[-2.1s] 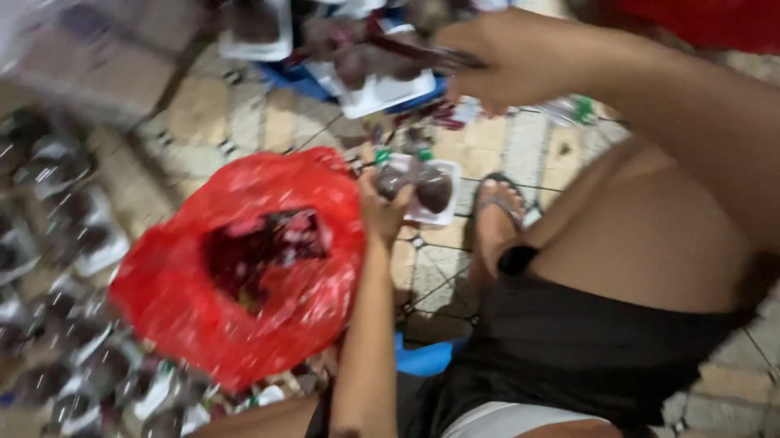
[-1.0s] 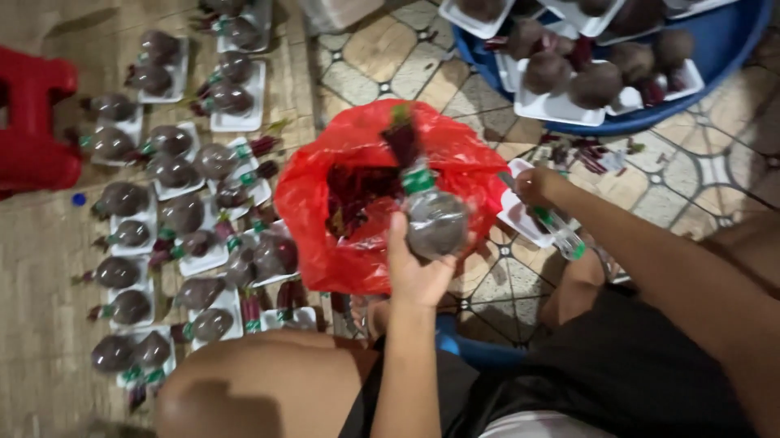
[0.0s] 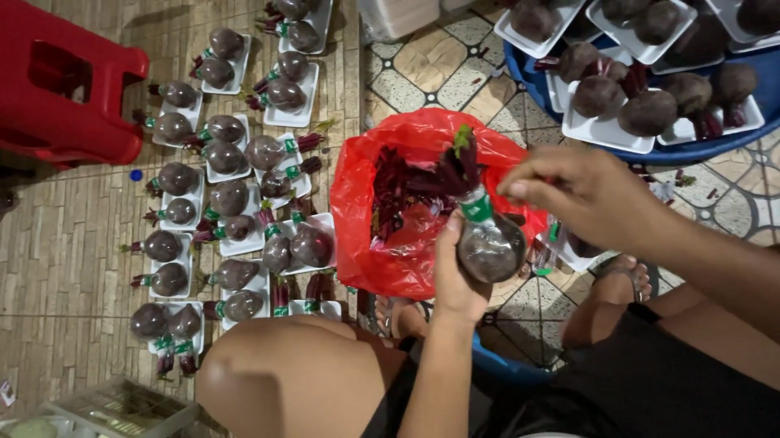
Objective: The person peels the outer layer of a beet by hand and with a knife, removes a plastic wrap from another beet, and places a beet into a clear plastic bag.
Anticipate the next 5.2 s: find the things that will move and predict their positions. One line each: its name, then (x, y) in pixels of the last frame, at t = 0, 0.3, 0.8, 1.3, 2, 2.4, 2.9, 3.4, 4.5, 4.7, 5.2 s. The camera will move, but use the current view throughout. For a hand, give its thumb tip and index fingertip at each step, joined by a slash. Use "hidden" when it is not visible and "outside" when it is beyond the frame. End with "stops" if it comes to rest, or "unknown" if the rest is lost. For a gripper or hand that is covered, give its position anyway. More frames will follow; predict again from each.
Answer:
plastic-wrapped beet with stems: (490, 243) (497, 234) (505, 231) (489, 246) (497, 251) (496, 254) (489, 249) (494, 226) (487, 227) (490, 226) (492, 231)
green printed tape strip: (477, 208) (485, 199) (492, 188) (491, 201) (493, 211) (490, 216) (479, 212) (476, 189) (469, 201) (470, 194) (466, 201)
left hand: (455, 216)/(483, 210) (465, 216)/(475, 212) (487, 226)/(495, 200) (474, 195)/(540, 222) (458, 207)/(508, 224) (456, 211)/(492, 221) (459, 209)/(470, 213) (470, 212)/(448, 202) (452, 216)/(450, 217) (445, 210)/(449, 210) (444, 217)/(445, 218)
right hand: (519, 186)/(504, 193) (529, 205)/(514, 198) (523, 190)/(508, 184) (513, 200)/(502, 191) (516, 208)/(509, 190) (510, 215)/(505, 190) (518, 281)/(462, 211) (482, 275)/(479, 211) (503, 272)/(483, 183) (484, 272)/(473, 204) (488, 272)/(467, 210)

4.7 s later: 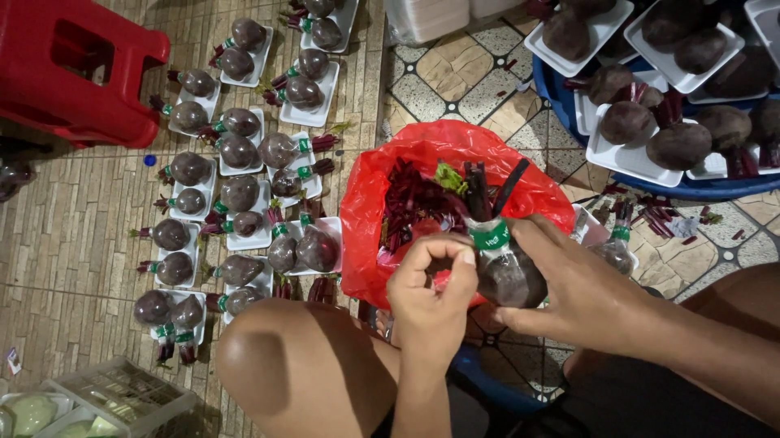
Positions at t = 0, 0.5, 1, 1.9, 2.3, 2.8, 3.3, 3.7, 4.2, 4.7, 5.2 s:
plastic-wrapped beet with stems: (508, 273) (510, 279) (511, 299) (505, 268) (509, 264) (490, 236) (516, 281) (502, 288) (499, 291) (494, 291) (504, 292)
green printed tape strip: (490, 236) (486, 243) (489, 261) (479, 235) (477, 226) (458, 191) (500, 225) (511, 227) (514, 238) (508, 239) (523, 245)
left hand: (463, 254)/(468, 256) (462, 261)/(462, 263) (426, 237)/(421, 239) (424, 265)/(443, 260) (476, 261)/(474, 233) (485, 266)/(462, 215) (491, 293)/(498, 247) (452, 258)/(532, 268) (467, 250)/(536, 268) (476, 266)/(531, 281) (491, 244)/(554, 288)
right hand: (498, 317)/(491, 243) (502, 318)/(485, 249) (530, 356)/(483, 261) (517, 316)/(486, 236) (516, 314)/(491, 232) (513, 296)/(513, 216) (557, 231)/(540, 227) (550, 238)/(538, 233) (548, 242)/(538, 239) (541, 245)/(540, 230) (550, 238)/(525, 178)

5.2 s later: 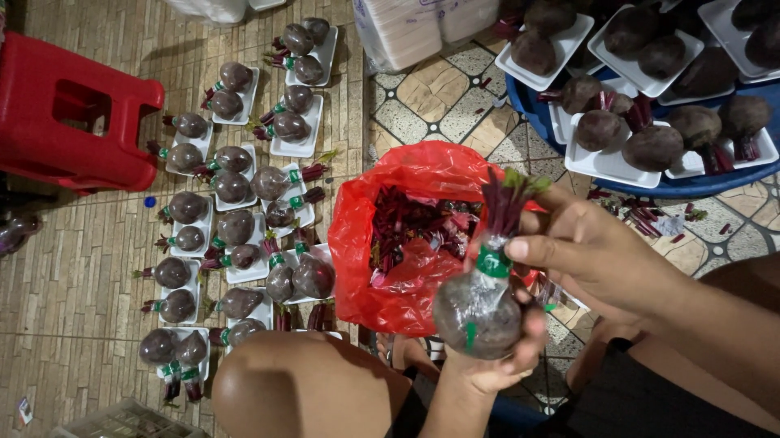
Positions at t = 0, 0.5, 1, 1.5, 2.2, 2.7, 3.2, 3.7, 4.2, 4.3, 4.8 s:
plastic-wrapped beet with stems: (478, 309) (500, 276) (495, 287) (496, 286) (497, 284) (501, 283) (495, 282) (494, 278) (489, 278) stops
green printed tape strip: (492, 262) (505, 236) (493, 237) (496, 238) (500, 252) (507, 252) (498, 249) (498, 246) (487, 244) stops
left hand: (466, 262)/(522, 302) (475, 285)/(519, 247) (439, 283)/(538, 282) (447, 285)/(538, 281) (491, 297)/(501, 248) (496, 294)/(498, 249) (489, 291)/(493, 247) (494, 289)/(493, 248) (481, 285)/(496, 246) (482, 288)/(495, 244) (489, 287)/(476, 244)
right hand: (513, 255)/(490, 197) (523, 227)/(518, 177) (522, 227)/(512, 214) (527, 237)/(524, 236) (523, 259)/(528, 249) (538, 252)/(532, 249) (521, 254)/(523, 244) (522, 247)/(524, 251) (512, 238)/(508, 241) stops

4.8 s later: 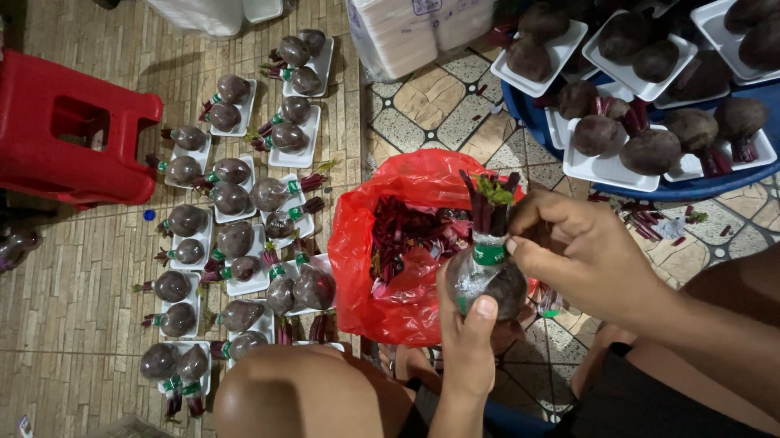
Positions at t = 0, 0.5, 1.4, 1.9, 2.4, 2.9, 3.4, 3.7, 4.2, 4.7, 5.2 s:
plastic-wrapped beet with stems: (486, 282) (472, 280) (473, 280) (470, 278) (473, 283) (464, 283) (470, 285) (476, 283) (471, 280) (462, 281) (469, 281)
green printed tape strip: (489, 254) (477, 255) (484, 257) (476, 255) (483, 261) (468, 259) (482, 262) (482, 259) (465, 250) (471, 254) (474, 254)
left hand: (490, 296)/(476, 252) (479, 301)/(460, 250) (490, 305)/(456, 255) (483, 301)/(455, 255) (489, 309)/(457, 258) (476, 305)/(445, 257) (491, 309)/(440, 258) (486, 308)/(462, 258) (471, 297)/(467, 249) (488, 303)/(438, 260) (483, 303)/(451, 259)
right hand: (514, 250)/(512, 253) (509, 256)/(506, 252) (508, 250)/(510, 264) (502, 252)/(502, 252) (498, 249)/(515, 264) (492, 254)/(489, 250) (507, 253)/(496, 256) (512, 260)/(514, 262) (492, 251)/(488, 241) (500, 246)/(500, 253) (504, 254)/(505, 254)

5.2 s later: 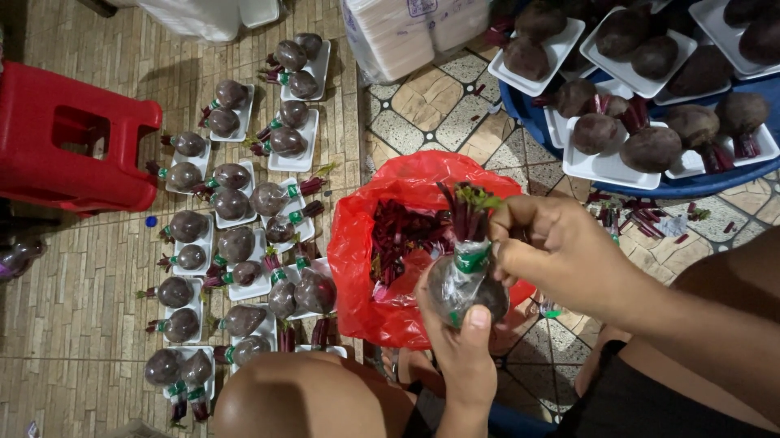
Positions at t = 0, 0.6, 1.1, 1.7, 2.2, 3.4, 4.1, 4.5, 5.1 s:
plastic-wrapped beet with stems: (467, 287) (462, 285) (454, 283) (448, 289) (446, 286) (481, 303) (494, 308) (475, 289) (452, 273)
green printed tape strip: (472, 259) (455, 251) (457, 254) (442, 255) (457, 256) (475, 261) (533, 277) (521, 268) (474, 264)
left hand: (480, 310)/(448, 265) (459, 296)/(465, 250) (471, 303)/(435, 263) (449, 301)/(446, 254) (474, 304)/(418, 269) (446, 299)/(509, 296) (500, 327)/(492, 288) (500, 309)/(456, 259) (476, 286)/(443, 256)
right hand: (502, 259)/(502, 259) (490, 247)/(484, 255) (481, 245)/(480, 254) (486, 249)/(479, 255) (483, 246)/(481, 256) (502, 231)/(506, 231) (538, 239)/(544, 246) (505, 263)/(487, 254) (489, 267)/(485, 262)

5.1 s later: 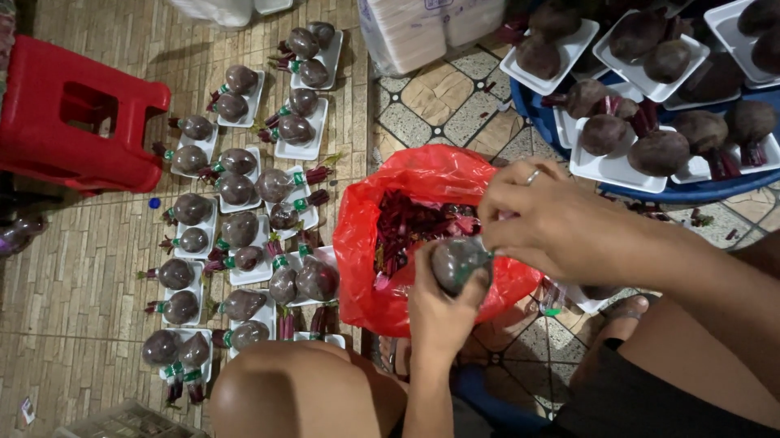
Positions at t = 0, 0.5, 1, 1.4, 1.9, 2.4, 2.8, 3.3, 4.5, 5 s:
plastic-wrapped beet with stems: (459, 264) (441, 260) (485, 294) (436, 260) (437, 313) (385, 270) (362, 258) (402, 255) (430, 247) (446, 245)
green printed tape strip: (483, 255) (494, 239) (521, 220) (511, 192) (499, 161) (476, 235) (477, 238) (480, 296) (475, 259) hidden
left hand: (483, 278)/(450, 248) (429, 263)/(441, 245) (486, 307)/(490, 269) (414, 250)/(445, 248) (407, 300)/(448, 292) (376, 265)/(376, 256) (381, 269)/(345, 255) (391, 266)/(410, 250) (460, 269)/(407, 239) (486, 252)/(415, 246)
right hand: (498, 259)/(494, 254) (539, 258)/(525, 252) (532, 155)/(527, 152) (552, 170)/(531, 171) (544, 93)/(548, 101) (512, 193)/(512, 215) (487, 258)/(482, 255) (390, 287)/(387, 281) unknown

